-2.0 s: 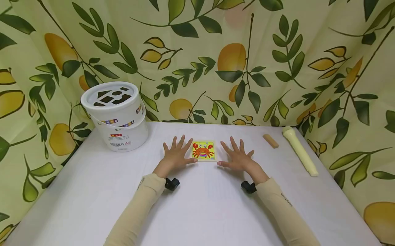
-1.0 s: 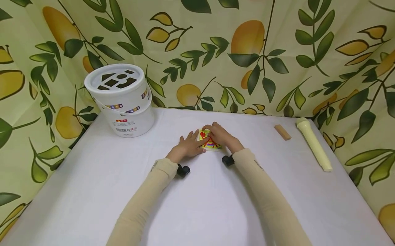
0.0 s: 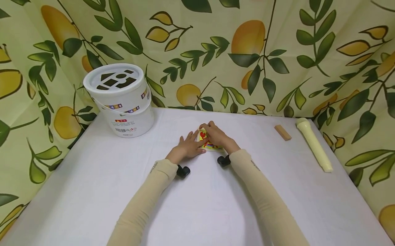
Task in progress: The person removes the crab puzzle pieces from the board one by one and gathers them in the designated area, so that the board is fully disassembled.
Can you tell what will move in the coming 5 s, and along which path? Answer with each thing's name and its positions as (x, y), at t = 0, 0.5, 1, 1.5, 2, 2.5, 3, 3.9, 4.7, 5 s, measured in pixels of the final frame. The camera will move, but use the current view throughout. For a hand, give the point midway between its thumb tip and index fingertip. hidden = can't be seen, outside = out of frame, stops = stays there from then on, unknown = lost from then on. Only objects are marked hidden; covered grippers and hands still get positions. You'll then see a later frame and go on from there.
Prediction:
puzzle piece with red crab claw: (203, 135) (203, 135) (203, 134) (209, 132) (233, 136) stops
puzzle piece with crab eyes: (211, 135) (211, 135) (211, 135) (211, 135) (211, 135) (211, 135) (211, 135) (210, 133) (234, 129) (246, 137)
right hand: (205, 132) (204, 134) (205, 131) (209, 128) (238, 131) (235, 130) (211, 133) (211, 131) (239, 125) (251, 133)

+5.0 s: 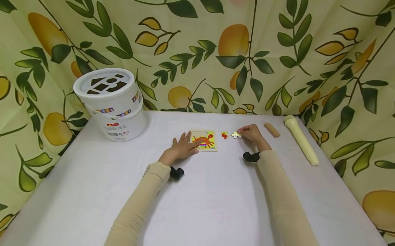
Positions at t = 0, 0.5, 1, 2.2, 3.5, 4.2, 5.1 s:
puzzle piece with red crab claw: (210, 135) (210, 135) (210, 135) (211, 135) (247, 136) stops
right hand: (241, 132) (240, 132) (218, 131) (210, 131) (251, 132) (204, 135) (199, 136)

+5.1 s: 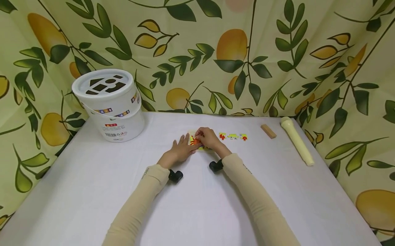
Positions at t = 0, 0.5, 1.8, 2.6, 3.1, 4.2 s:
puzzle piece with crab side and legs: (194, 139) (204, 133) (224, 145) stops
puzzle piece with orange crab body: (201, 141) (201, 141) (201, 141) (202, 141) (201, 139) (235, 146)
right hand: (197, 137) (208, 131) (211, 135) (203, 136) (205, 135) (242, 142)

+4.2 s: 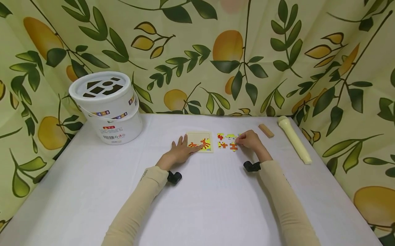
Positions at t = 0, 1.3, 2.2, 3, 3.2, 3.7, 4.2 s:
puzzle piece with crab side and legs: (206, 141) (206, 141) (243, 139) (244, 147) stops
right hand: (239, 142) (209, 141) (249, 136) (246, 141) (224, 138) (194, 143) (195, 143)

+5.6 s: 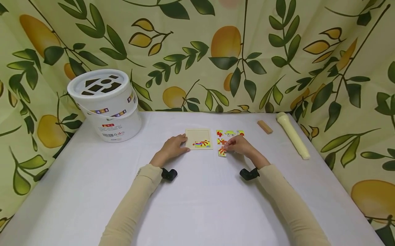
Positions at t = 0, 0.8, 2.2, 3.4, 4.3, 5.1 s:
puzzle piece with striped crab belly: (198, 144) (198, 145) (198, 144) (234, 152) stops
right hand: (228, 149) (202, 140) (201, 140) (238, 148) (212, 138) (210, 139)

